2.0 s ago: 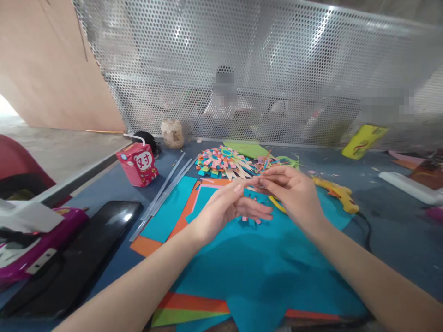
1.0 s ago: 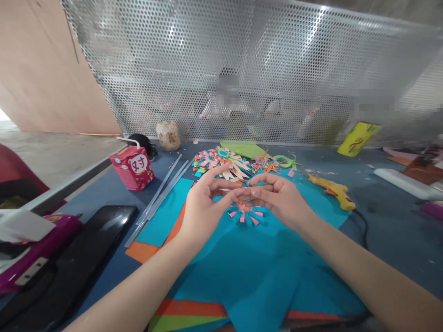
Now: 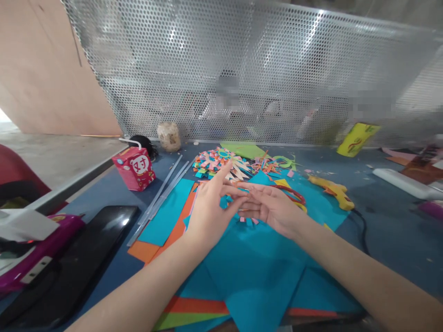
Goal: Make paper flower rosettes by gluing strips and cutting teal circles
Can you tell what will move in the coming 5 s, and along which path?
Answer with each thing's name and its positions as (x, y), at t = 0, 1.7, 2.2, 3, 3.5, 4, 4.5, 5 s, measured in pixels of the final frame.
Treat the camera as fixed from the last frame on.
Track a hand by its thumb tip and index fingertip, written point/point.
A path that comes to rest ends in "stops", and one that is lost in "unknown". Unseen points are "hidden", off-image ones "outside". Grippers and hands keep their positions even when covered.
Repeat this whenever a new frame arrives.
left hand: (244, 197)/(236, 162) (266, 217)/(271, 171) unknown
right hand: (247, 188)/(236, 186) (294, 239)/(239, 256) unknown

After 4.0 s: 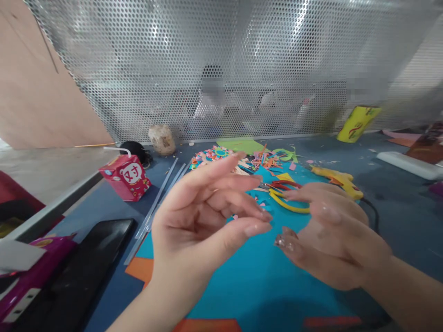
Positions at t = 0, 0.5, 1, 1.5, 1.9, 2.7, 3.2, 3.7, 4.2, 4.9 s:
left hand: (266, 227)/(248, 159) (269, 222)/(255, 166) (251, 210)/(246, 162) (252, 208)/(239, 151) (248, 203)/(235, 154) (248, 202)/(235, 158) (267, 211)/(239, 153) (264, 207)/(249, 168) (257, 198)/(245, 169) (235, 182)/(245, 178)
right hand: (275, 218)/(256, 238) (273, 219)/(261, 219) (272, 203)/(255, 206) (268, 203)/(257, 200) (272, 205)/(255, 197) (276, 208)/(256, 200) (273, 214)/(254, 204) (264, 210)/(261, 203) (265, 199)/(271, 200) (264, 182)/(258, 182)

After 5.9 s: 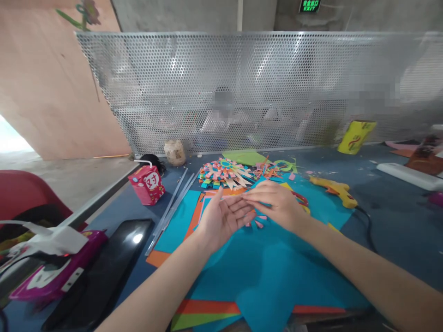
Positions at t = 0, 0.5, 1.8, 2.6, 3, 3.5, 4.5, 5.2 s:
left hand: (227, 188)/(249, 196) (232, 189)/(234, 180) (250, 207)/(237, 177) (245, 200)/(244, 183) (243, 197)/(227, 175) (263, 233)/(277, 212) (257, 217)/(278, 199) (266, 228)/(290, 226)
right hand: (250, 201)/(241, 199) (248, 201)/(245, 199) (252, 193)/(253, 188) (253, 199)/(246, 188) (257, 192)/(251, 187) (261, 194)/(254, 191) (265, 189)/(256, 189) (264, 188)/(255, 187)

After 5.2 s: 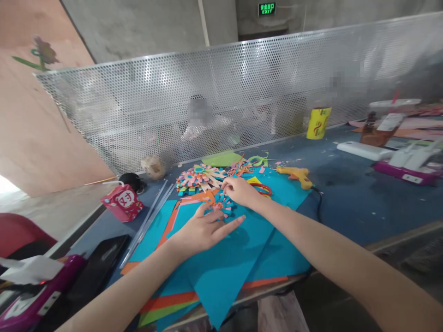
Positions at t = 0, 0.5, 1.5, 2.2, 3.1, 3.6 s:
left hand: (223, 224)/(241, 218) (227, 233)/(260, 258) (223, 218)/(245, 210) (228, 229)/(252, 235) (237, 211)/(256, 208) (214, 218)/(229, 210)

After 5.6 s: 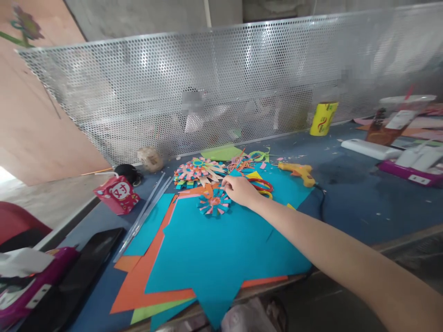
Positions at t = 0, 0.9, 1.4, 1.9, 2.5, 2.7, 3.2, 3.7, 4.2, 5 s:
pink, orange and teal paper rosette with green center: (215, 202) (215, 202) (215, 202) (214, 199) (220, 194) (219, 197) (213, 195) (214, 192) (212, 195) (215, 185)
right hand: (227, 185)/(221, 186) (228, 185)/(221, 186) (221, 220)/(216, 205) (217, 200)/(214, 205) (216, 175)/(216, 178) (215, 176)/(216, 179) (206, 197)/(209, 175) (210, 193)/(211, 173) (208, 196)/(209, 176) (213, 187)/(214, 166)

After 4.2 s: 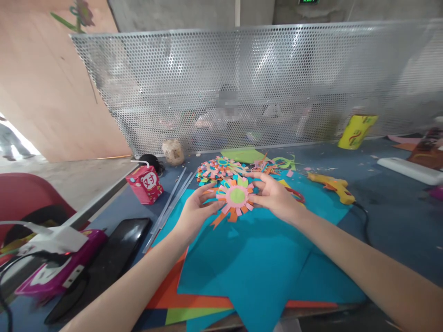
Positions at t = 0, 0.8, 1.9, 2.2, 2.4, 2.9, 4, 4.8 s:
pink, orange and teal paper rosette with green center: (237, 196) (242, 186) (253, 170) (270, 159) (255, 167) (238, 185) (239, 186) (251, 176)
left hand: (225, 200)/(217, 184) (238, 219)/(232, 199) (231, 208)/(228, 192) (235, 307)/(258, 303) (239, 216)/(234, 202) (237, 206)/(226, 197) (229, 202)/(220, 180) (214, 188)/(207, 168)
right hand: (246, 198)/(245, 177) (253, 189)/(254, 167) (264, 174)/(271, 163) (278, 164)/(290, 160) (266, 172)/(276, 172) (247, 191)/(256, 182) (251, 189)/(255, 178) (260, 178)/(266, 165)

